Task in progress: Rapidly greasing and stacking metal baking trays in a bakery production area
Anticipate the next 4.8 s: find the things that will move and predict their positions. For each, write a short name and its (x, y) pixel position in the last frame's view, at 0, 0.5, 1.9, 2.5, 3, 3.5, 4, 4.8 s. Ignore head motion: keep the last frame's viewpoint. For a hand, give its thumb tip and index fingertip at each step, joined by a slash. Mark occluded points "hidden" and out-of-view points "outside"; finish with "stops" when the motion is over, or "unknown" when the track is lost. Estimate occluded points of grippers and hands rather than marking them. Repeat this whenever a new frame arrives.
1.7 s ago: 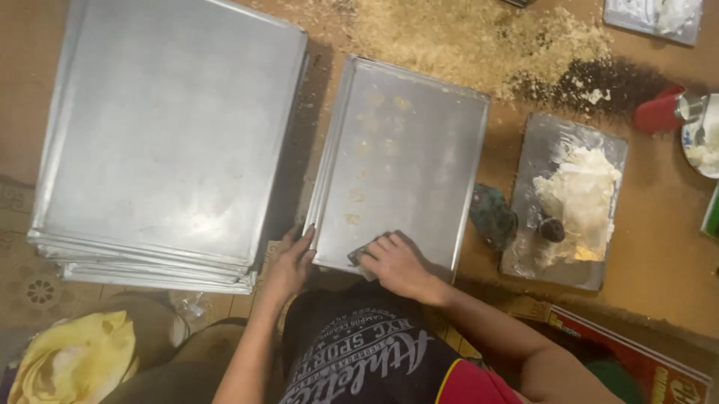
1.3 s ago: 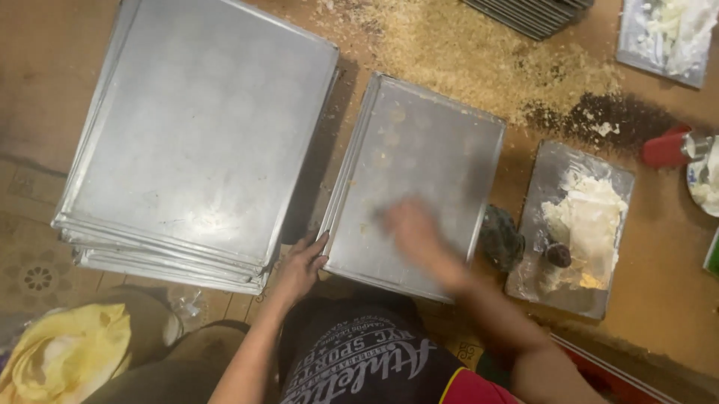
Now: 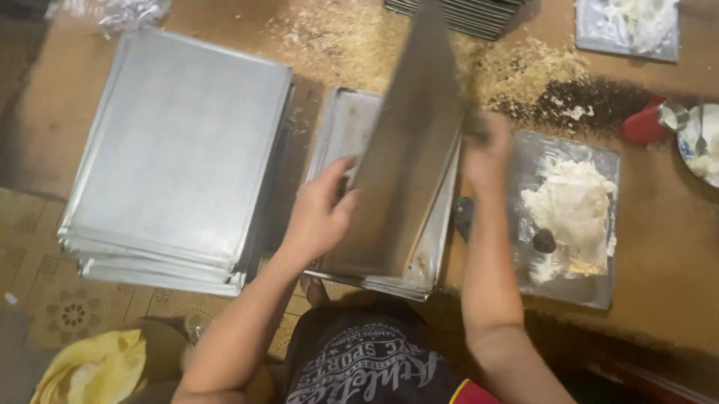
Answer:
small metal scraper: (476, 126) (345, 257) (459, 124) (394, 146) (289, 204) (343, 202) stops
dark green cloth: (464, 219) (464, 219) (464, 219) (464, 219) (464, 219) (468, 217) (382, 156) (155, 58)
silver baking tray: (399, 157) (161, 150) (158, 149) (158, 149) hidden hidden hidden hidden
stained dented baking tray: (346, 135) (346, 135) (385, 178) (271, 139) (148, 158) (155, 166) (161, 174) (168, 159)
left hand: (351, 191)/(350, 158) (72, 150)/(55, 148) (323, 230)/(307, 223) (235, 185)/(229, 155) (89, 176)/(47, 176) unknown
right hand: (469, 140)/(474, 118) (340, 238)/(344, 255) (458, 152)/(453, 142) (388, 158)/(377, 140) (286, 217)/(259, 199) (445, 201)/(459, 187) (381, 172)/(384, 160) (144, 46)/(145, 36)

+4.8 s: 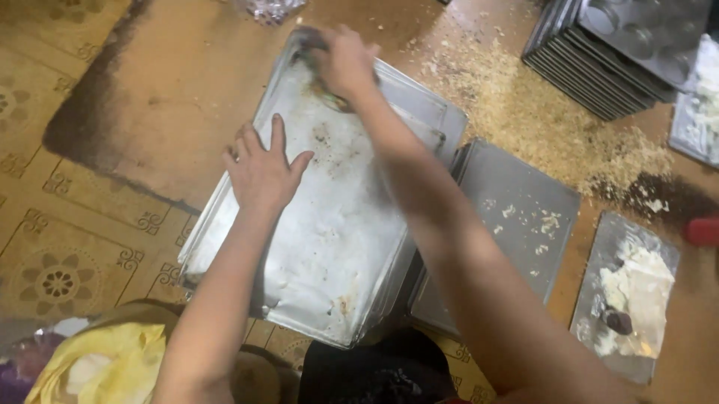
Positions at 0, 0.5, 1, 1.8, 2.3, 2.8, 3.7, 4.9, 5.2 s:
small metal scraper: (471, 262) (471, 262) (471, 262) (471, 262) (471, 262) (488, 241) (511, 308) (471, 234) (465, 231)
dark green cloth: (326, 70) (473, 135) (493, 123) (456, 291) (578, 283) stops
left hand: (310, 149)/(269, 116) (326, 147)/(289, 118) (322, 133)/(285, 103) (372, 174)/(343, 144) (457, 305)/(432, 280) (442, 303)/(419, 281) (453, 302)/(428, 276) (430, 313)/(432, 288) (431, 312)/(429, 290)
right hand: (320, 53)/(322, 42) (477, 126)/(482, 118) (494, 114)/(493, 113) (497, 315)/(487, 304) (528, 288)/(535, 277) (478, 253)/(480, 247) (530, 308)/(518, 298) (478, 243)/(476, 245) (486, 222)/(482, 228)

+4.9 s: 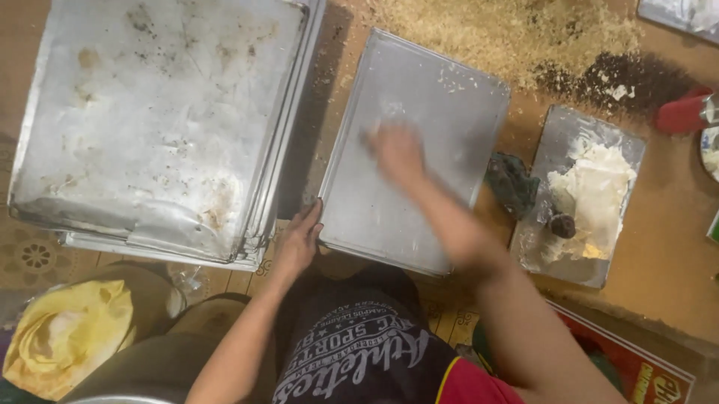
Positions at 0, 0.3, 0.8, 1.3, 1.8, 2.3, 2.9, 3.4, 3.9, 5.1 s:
small metal scraper: (370, 139) (361, 135) (494, 176) (490, 219) stops
dark green cloth: (511, 184) (511, 184) (511, 184) (511, 184) (557, 144) (326, 107) (379, 177) (480, 97) (355, 18) (444, 175)
silver baking tray: (413, 151) (413, 151) (418, 157) (478, 117) (401, 123) (402, 150) stops
left hand: (319, 226)/(322, 200) (321, 225)/(322, 204) (354, 200)/(338, 200) (455, 171)/(444, 127) (336, 162)/(324, 142) (325, 208)/(311, 192) (335, 186)/(302, 166) (370, 167)/(344, 146) (358, 166)/(339, 145) (286, 191)/(270, 160)
right hand: (372, 146)/(373, 149) (375, 120)/(374, 128) (496, 193)/(495, 175) (482, 223)/(497, 196) (534, 159)/(557, 151) (338, 115)/(348, 114) (369, 212)/(375, 206) (477, 122)/(485, 119) (346, 46)/(350, 38) (442, 192)/(448, 183)

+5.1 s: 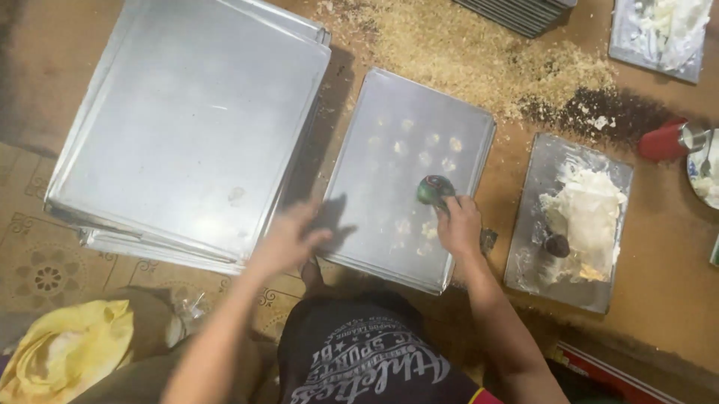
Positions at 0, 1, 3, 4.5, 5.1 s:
small metal scraper: (486, 240) (486, 240) (513, 208) (413, 171) (390, 116)
dark green cloth: (435, 192) (437, 227) (512, 161) stops
left hand: (285, 199)/(273, 171) (358, 196)/(334, 172) (413, 364)/(416, 320) (331, 242)/(314, 205) (321, 245)/(316, 212)
right hand: (434, 210)/(439, 201) (427, 256)/(426, 243) (507, 228)/(504, 214) (408, 172)/(412, 184) (392, 125)/(392, 130)

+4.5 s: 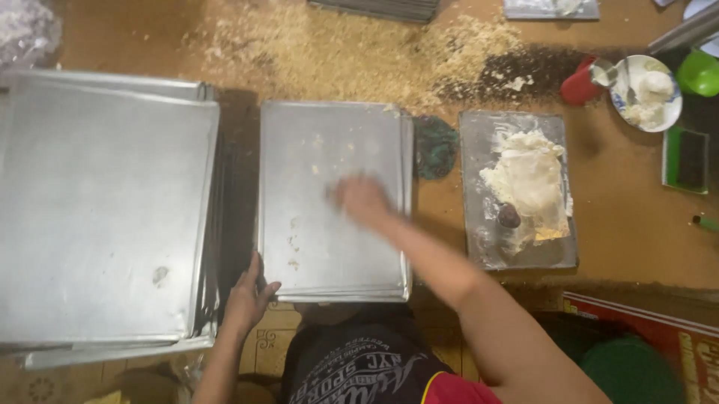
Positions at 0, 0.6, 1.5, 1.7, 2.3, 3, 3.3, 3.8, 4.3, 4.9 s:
small metal scraper: (334, 194) (301, 146) (384, 204) (419, 134) (359, 206) (373, 159) (352, 209) (307, 222) (324, 151) (423, 162)
silver baking tray: (333, 200) (333, 200) (337, 208) (346, 183) (117, 212) (100, 210) stops
left hand: (278, 287)/(254, 255) (271, 292)/(260, 259) (293, 269)/(275, 254) (296, 246)/(287, 218) (34, 277)/outside (287, 283)/(267, 262) (277, 287)/(265, 267) (273, 290)/(271, 272) (272, 281)/(264, 269) (276, 264)/(264, 265)
right hand: (333, 195)/(343, 204) (308, 152)/(312, 157) (400, 215)/(387, 195) (394, 157)/(396, 129) (375, 213)/(364, 203) (377, 175)/(373, 172) (348, 205)/(358, 218) (313, 223)/(316, 220) (331, 153)/(335, 154) (435, 179)/(425, 157)

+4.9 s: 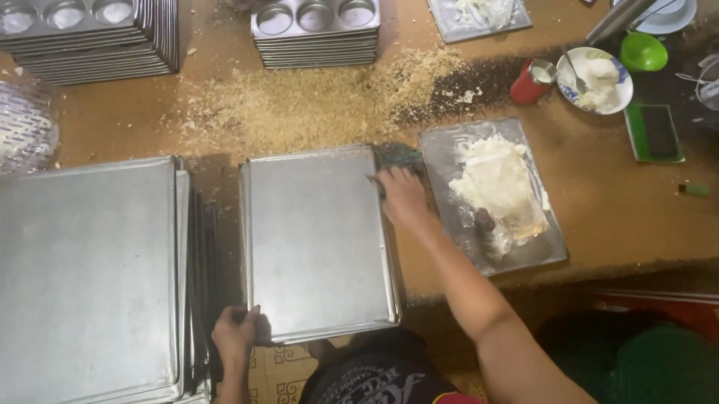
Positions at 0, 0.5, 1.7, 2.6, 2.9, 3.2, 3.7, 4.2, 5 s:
small metal scraper: (375, 184) (356, 178) (325, 155) (294, 182) (263, 294) (286, 154) (347, 182) (405, 225) (403, 220)
dark green cloth: (400, 159) (400, 159) (400, 159) (400, 159) (400, 159) (400, 159) (400, 159) (400, 159) (342, 202)
silver baking tray: (317, 242) (314, 241) (88, 279) stops
baking tray with dark stains: hidden (310, 241) (310, 241) (310, 241) (310, 241) (310, 241) (311, 234) (275, 233) (294, 234)
left hand: (256, 307)/(247, 310) (259, 304)/(252, 282) (266, 330)/(242, 308) (262, 329)/(248, 308) (263, 328)/(248, 306) (265, 328)/(248, 310) (262, 296)/(252, 266) (225, 309)/(214, 287) (276, 274)/(251, 264)
right hand: (392, 198)/(379, 180) (354, 208)/(337, 188) (332, 162)/(319, 155) (291, 190)/(298, 189) (271, 280)/(268, 282) (303, 171)/(292, 160) (351, 207)/(331, 183) (391, 229)/(399, 200) (354, 220)/(355, 215)

